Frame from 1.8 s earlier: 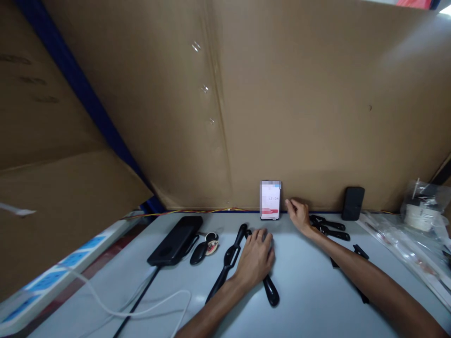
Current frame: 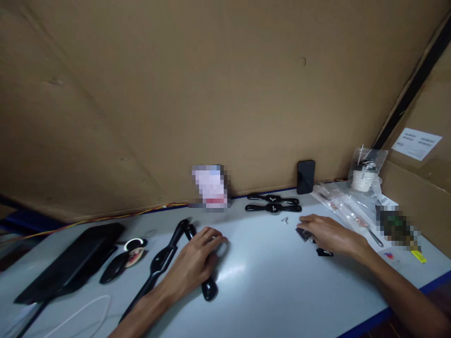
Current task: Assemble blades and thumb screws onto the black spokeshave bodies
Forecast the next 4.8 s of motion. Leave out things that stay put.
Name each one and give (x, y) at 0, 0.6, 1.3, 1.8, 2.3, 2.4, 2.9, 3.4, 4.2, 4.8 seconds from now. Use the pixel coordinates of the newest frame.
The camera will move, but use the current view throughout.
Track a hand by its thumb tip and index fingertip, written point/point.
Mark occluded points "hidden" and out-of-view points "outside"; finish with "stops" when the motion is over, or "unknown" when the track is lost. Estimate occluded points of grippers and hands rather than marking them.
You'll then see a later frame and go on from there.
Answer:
black spokeshave with blade and thumb screw: (273, 207) (265, 213) (259, 263) (261, 252) (255, 254) (255, 254) (252, 265) (251, 264) (255, 264) (247, 272)
left hand: (212, 252)/(227, 245) (230, 273)/(244, 267) (249, 270)/(251, 251) (246, 259)/(254, 242) (242, 263)/(253, 251) (241, 264)/(252, 249) (238, 277)/(264, 264) (244, 277)/(258, 271) (242, 279)/(258, 268) (249, 285)/(257, 271)
right hand: (310, 231)/(293, 229) (284, 230)/(277, 216) (301, 200)/(302, 209) (311, 197)/(304, 192) (283, 268)/(283, 268) (291, 247)/(287, 252) (269, 262)/(266, 263) (262, 289)/(257, 278) (268, 264)/(263, 271) (275, 272)/(259, 277)

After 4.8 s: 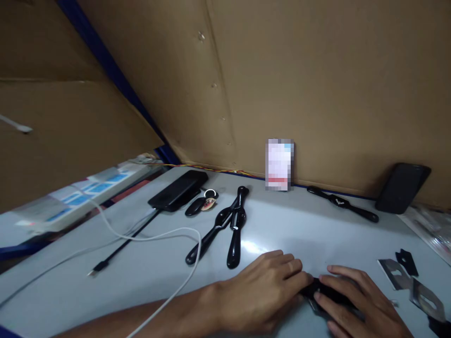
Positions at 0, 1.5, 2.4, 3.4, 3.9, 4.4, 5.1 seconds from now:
black spokeshave with blade and thumb screw: (314, 291) (319, 295) (318, 297) (316, 265) (333, 220) (334, 216) (334, 216)
bare black spokeshave body: (238, 220) (238, 220) (238, 220) (238, 220) (234, 243) (284, 274) (308, 290)
left hand: (297, 298)/(310, 287) (296, 287)/(315, 286) (294, 284)/(318, 295) (287, 247)/(297, 241) (253, 207)/(248, 213) (273, 251)/(293, 249) (302, 297)/(304, 285)
right hand: (338, 307)/(315, 299) (335, 310)/(323, 289) (326, 305)/(313, 296) (319, 325)/(310, 294) (336, 264)/(336, 239) (395, 246)/(391, 251) (398, 262)/(381, 248)

